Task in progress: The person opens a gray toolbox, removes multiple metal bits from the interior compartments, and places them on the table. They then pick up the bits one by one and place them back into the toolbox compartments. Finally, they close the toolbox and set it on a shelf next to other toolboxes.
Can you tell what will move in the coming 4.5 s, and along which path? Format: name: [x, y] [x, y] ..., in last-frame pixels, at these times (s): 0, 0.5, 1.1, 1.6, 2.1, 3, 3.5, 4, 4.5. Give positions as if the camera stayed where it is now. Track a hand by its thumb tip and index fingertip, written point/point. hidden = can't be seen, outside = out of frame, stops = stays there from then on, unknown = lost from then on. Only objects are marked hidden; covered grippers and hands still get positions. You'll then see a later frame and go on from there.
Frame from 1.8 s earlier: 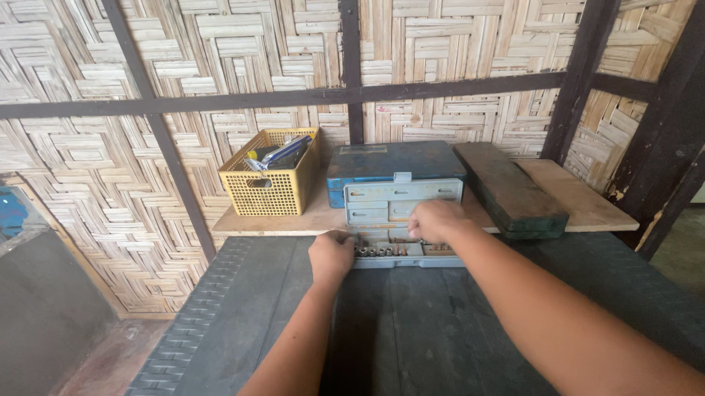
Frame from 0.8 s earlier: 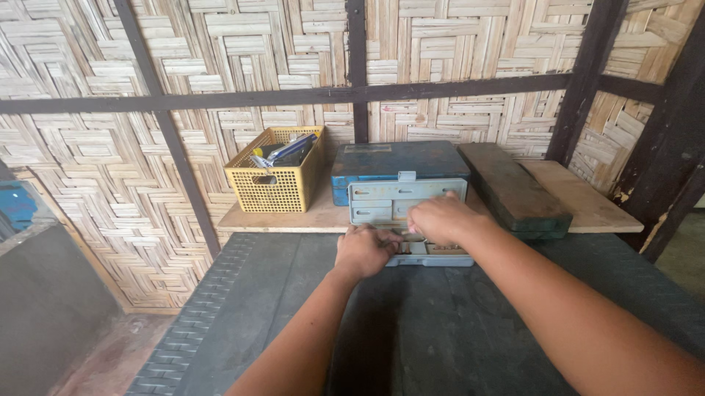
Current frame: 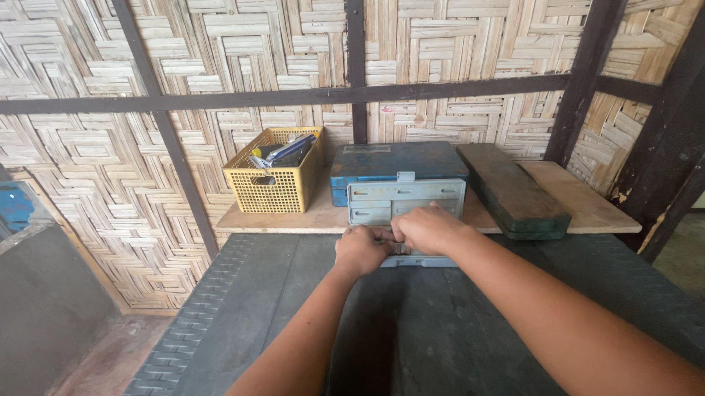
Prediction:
small metal socket bit: hidden hidden hidden [446, 233] [413, 226] [402, 249] hidden hidden hidden
left hand: [393, 245]/[392, 241] [382, 237]/[383, 233] [367, 237]/[371, 229] [365, 237]/[371, 230] [369, 238]/[373, 230] [373, 239]/[374, 233] [404, 250]/[395, 245] stops
right hand: [411, 244]/[403, 240] [422, 216]/[420, 208] [449, 243]/[443, 238] [447, 240]/[447, 237] [414, 227]/[411, 222] [402, 246]/[404, 243] [405, 232]/[413, 229] [401, 245]/[398, 245] [403, 250]/[403, 244]

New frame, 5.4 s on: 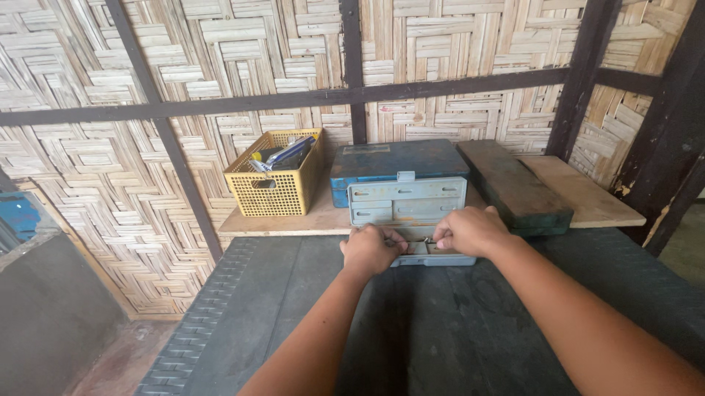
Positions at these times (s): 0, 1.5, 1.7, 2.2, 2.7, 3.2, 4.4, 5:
gray plastic toolbox: [409, 232] [409, 231] [409, 232] [411, 231] [409, 232] [410, 232] [414, 243] [416, 244]
left hand: [406, 248]/[401, 246] [381, 206]/[371, 165] [380, 213]/[375, 184] [360, 214]/[365, 194] [382, 224]/[394, 210] [380, 218]/[382, 190] [396, 255]/[386, 252] [405, 275]/[400, 241]
right hand: [439, 243]/[439, 240] [453, 226]/[454, 221] [463, 225]/[470, 222] [445, 238]/[438, 232] [431, 231]/[422, 217] [443, 211]/[440, 185] [442, 250]/[445, 247] [440, 276]/[446, 244]

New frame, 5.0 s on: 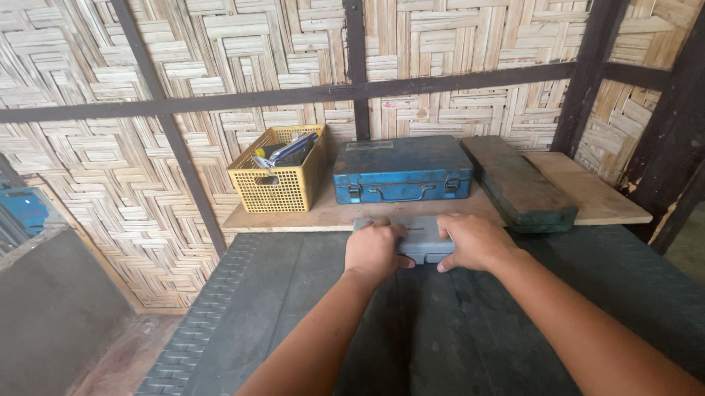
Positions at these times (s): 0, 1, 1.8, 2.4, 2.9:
gray plastic toolbox: [419, 239] [418, 237] [437, 241] [460, 239] [451, 244]
left hand: [407, 269]/[403, 235] [411, 264]/[405, 236] [395, 235]/[387, 246] [417, 231]/[392, 217] [425, 227]/[413, 241]
right hand: [442, 271]/[448, 239] [440, 269]/[451, 238] [435, 248]/[434, 258] [433, 239]/[437, 250] [441, 249]/[439, 253]

